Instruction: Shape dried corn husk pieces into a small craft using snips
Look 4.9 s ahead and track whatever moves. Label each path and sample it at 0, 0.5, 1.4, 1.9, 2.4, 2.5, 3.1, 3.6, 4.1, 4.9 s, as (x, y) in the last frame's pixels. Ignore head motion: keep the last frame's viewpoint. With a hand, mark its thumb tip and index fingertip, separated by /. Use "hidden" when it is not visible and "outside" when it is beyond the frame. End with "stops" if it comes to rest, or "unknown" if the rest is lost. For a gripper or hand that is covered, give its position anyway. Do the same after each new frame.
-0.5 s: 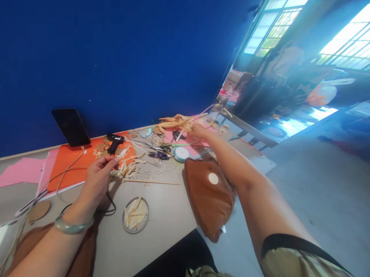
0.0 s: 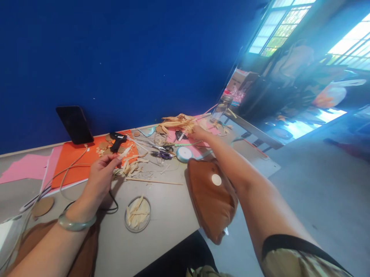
corn husk flower on a stem: (188, 129) (195, 125) (180, 133) (184, 131) (187, 129) (187, 129) (183, 131) (188, 127) (181, 133) (181, 133)
right hand: (185, 136)/(183, 130) (191, 132)/(198, 133) (182, 140)/(181, 138) unknown

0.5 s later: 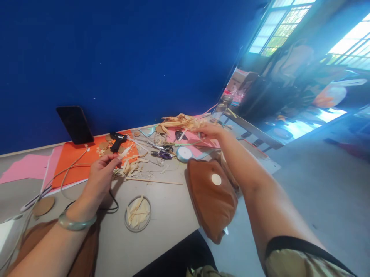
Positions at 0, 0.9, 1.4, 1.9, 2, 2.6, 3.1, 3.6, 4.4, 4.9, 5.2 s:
small pale corn husk piece: (126, 152) (125, 152) (124, 152) (123, 152) (123, 152) (124, 152) (123, 152) (123, 152) (119, 151) stops
corn husk flower on a stem: (195, 125) (180, 133) (184, 131) (187, 129) (187, 129) (183, 131) (187, 127) (181, 133) stops
left hand: (123, 156)/(120, 159) (123, 156)/(120, 160) (123, 156)/(119, 158) (122, 156)/(118, 159) (121, 156)/(118, 159) (121, 156)/(119, 158) (121, 156)/(119, 159) (121, 156)/(118, 158) (118, 157)/(116, 158) stops
right hand: (191, 131)/(198, 133) (182, 140)/(181, 138) unknown

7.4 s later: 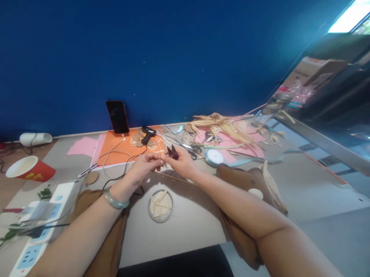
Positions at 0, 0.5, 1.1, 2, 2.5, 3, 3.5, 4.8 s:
small pale corn husk piece: (164, 158) (160, 153) (161, 155) (161, 156) (161, 156) (155, 150) (158, 153) (159, 156)
small purple-handled snips: (173, 153) (166, 153) (165, 158) (165, 158) (165, 158) (163, 155) (163, 156) (171, 153)
left hand: (166, 162)/(163, 161) (163, 157)/(159, 157) (165, 159)/(161, 159) (165, 159)/(160, 161) (165, 159)/(160, 161) (154, 148)/(151, 151) (158, 151)/(155, 154) (163, 159)/(158, 160)
right hand: (160, 157)/(165, 158) (167, 148)/(165, 159) (164, 151)/(168, 164) (164, 152)/(166, 165) (164, 151)/(167, 165) (165, 151)/(167, 167) (164, 152)/(166, 167) (160, 156)/(165, 161)

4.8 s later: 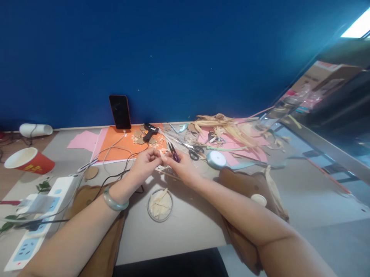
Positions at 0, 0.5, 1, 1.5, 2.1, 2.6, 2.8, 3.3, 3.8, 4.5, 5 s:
small pale corn husk piece: (161, 155) (162, 158) (158, 148) (163, 152) (163, 155) (163, 155) (163, 155) (158, 152) (161, 152) (163, 195) hidden
small purple-handled snips: (173, 152) (176, 150) (174, 151) (166, 157) (166, 159) (166, 159) (166, 158) (167, 155) (165, 157) (171, 159) (171, 160)
left hand: (165, 158)/(160, 158) (164, 161)/(160, 159) (160, 150)/(158, 151) (165, 154)/(162, 156) (167, 155)/(162, 158) (166, 155)/(162, 159) (167, 155)/(163, 158) (160, 150)/(156, 152) (161, 150)/(158, 153) (159, 193)/(162, 195) (164, 166)/(163, 164)
right hand: (163, 155)/(168, 160) (164, 155)/(169, 159) (162, 157)/(167, 160) (169, 152)/(167, 164) (168, 152)/(168, 165) (168, 152)/(167, 165) (167, 152)/(167, 165) (170, 149)/(169, 165) (168, 152)/(169, 167) (172, 165)/(171, 165) (169, 166)/(169, 166)

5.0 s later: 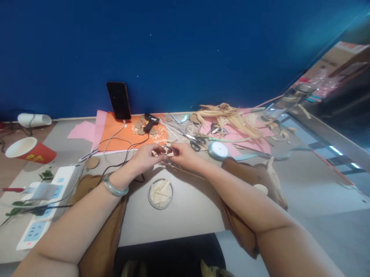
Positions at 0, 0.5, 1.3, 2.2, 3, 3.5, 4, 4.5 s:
small pale corn husk piece: (166, 149) (167, 151) (163, 144) (165, 147) (164, 147) (157, 139) (159, 142) (159, 143)
small purple-handled snips: (172, 150) (172, 146) (168, 145) (166, 149) (168, 146) (166, 146) (165, 148) (164, 149)
left hand: (165, 157)/(164, 155) (168, 153)/(166, 149) (165, 143)/(161, 148) (167, 145)/(164, 150) (166, 144)/(162, 147) (158, 138)/(153, 140) (157, 141)/(154, 141) (157, 142)/(155, 143)
right hand: (170, 156)/(170, 157) (167, 154)/(172, 156) (172, 140)/(167, 153) (167, 144)/(166, 156) stops

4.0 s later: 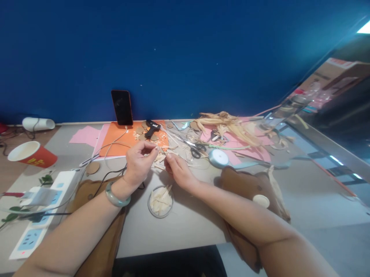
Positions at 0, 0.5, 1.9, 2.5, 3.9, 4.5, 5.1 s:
small pale corn husk piece: (161, 149) (161, 150) (162, 148) (166, 154) stops
small purple-handled snips: (166, 155) (165, 156) (169, 154) (167, 156) (174, 150) (176, 148) (176, 148)
left hand: (159, 148)/(156, 148) (159, 149)/(157, 150) (162, 146)/(158, 149) (168, 152)/(165, 158) (167, 162)/(164, 160) (171, 158)/(165, 160) (171, 159)/(165, 161)

